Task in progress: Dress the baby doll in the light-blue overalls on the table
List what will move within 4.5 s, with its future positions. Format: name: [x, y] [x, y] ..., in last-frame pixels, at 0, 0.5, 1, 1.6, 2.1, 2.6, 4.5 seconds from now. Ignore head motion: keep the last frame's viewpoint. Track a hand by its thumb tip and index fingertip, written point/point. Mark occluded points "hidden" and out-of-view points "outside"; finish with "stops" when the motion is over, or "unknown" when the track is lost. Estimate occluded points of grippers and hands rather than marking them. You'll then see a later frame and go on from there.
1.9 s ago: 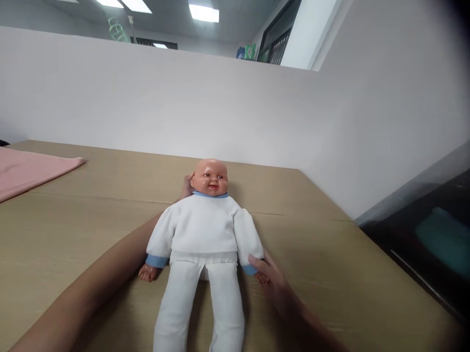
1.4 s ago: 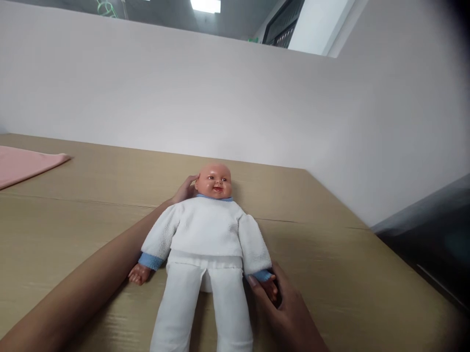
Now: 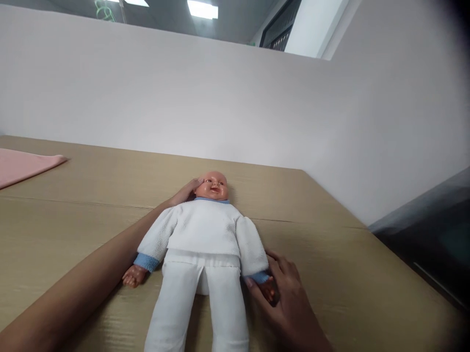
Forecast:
left hand: [205, 178]/[216, 184] [201, 168]/[199, 175] unknown
right hand: [250, 275]/[253, 262] [290, 268]/[290, 246] outside outside outside unknown

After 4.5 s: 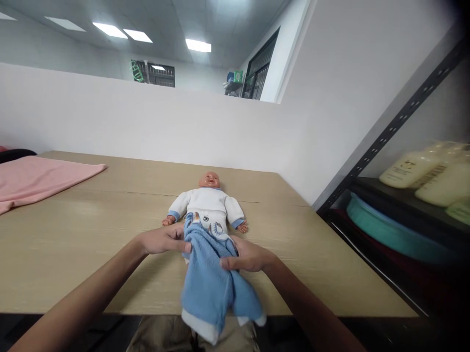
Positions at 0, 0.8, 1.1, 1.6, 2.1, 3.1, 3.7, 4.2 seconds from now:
light-blue overalls: [211, 272] [211, 256] [209, 261] [207, 274] [207, 268] [202, 276] [207, 254] [208, 246]
left hand: [195, 251]/[198, 252] [197, 243]/[185, 267] [197, 254]/[199, 262] [191, 264]/[187, 259] [190, 260]/[186, 251] [189, 275]/[185, 254] [184, 246]/[190, 238] unknown
right hand: [216, 268]/[202, 245] [217, 271]/[197, 245] [217, 271]/[198, 243] [203, 260]/[202, 264] [201, 260]/[198, 260] [201, 274]/[195, 253] [200, 251]/[199, 246] [221, 230]/[219, 228]

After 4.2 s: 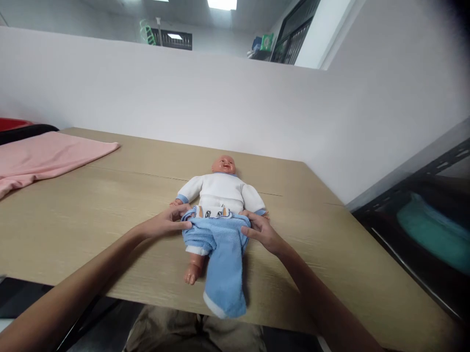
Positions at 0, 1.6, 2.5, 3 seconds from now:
light-blue overalls: [219, 244] [234, 250] [231, 237] [230, 241]
right hand: [236, 229]/[233, 224] [246, 237]/[235, 236] [267, 240]/[252, 247] [247, 239]/[243, 229]

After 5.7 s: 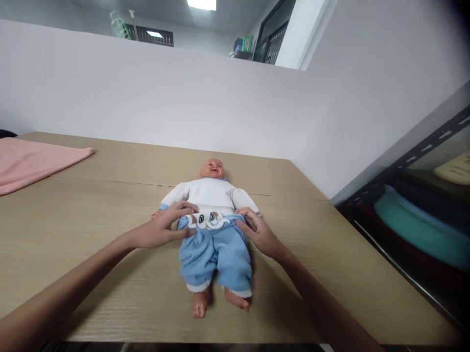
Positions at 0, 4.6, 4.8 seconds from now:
light-blue overalls: [215, 244] [209, 234] [210, 234]
left hand: [196, 236]/[196, 225] [184, 195]/[192, 196] [186, 199]/[193, 196]
right hand: [234, 222]/[234, 223] [240, 216]/[241, 217] [240, 210]/[240, 210]

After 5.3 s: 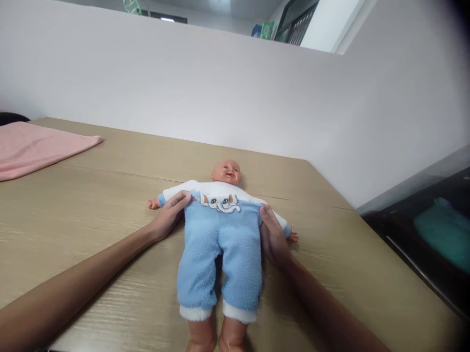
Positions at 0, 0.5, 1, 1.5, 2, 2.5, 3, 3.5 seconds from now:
light-blue overalls: [221, 242] [221, 241] [222, 238] [221, 235] stops
left hand: [192, 195]/[196, 200] [191, 196]/[194, 201] [192, 202]/[195, 206] [179, 205]/[185, 205] [186, 182]/[187, 189] [196, 180]/[195, 187] [212, 177]/[210, 183] [210, 179]/[204, 187]
right hand: [258, 207]/[253, 207] [221, 188]/[217, 184] [183, 193]/[173, 191] [202, 188]/[189, 188] [203, 187]/[208, 193] [209, 184]/[218, 187] [218, 183]/[226, 187] [220, 183]/[232, 187]

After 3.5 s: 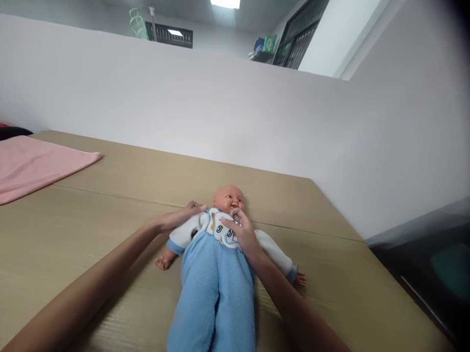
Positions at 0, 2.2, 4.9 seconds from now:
light-blue overalls: [218, 275] [215, 286] [214, 284]
left hand: [208, 209]/[202, 215] [254, 242]/[255, 232] [231, 218]/[238, 217]
right hand: [219, 218]/[231, 218] [305, 312]/[293, 287] [248, 228]/[245, 219]

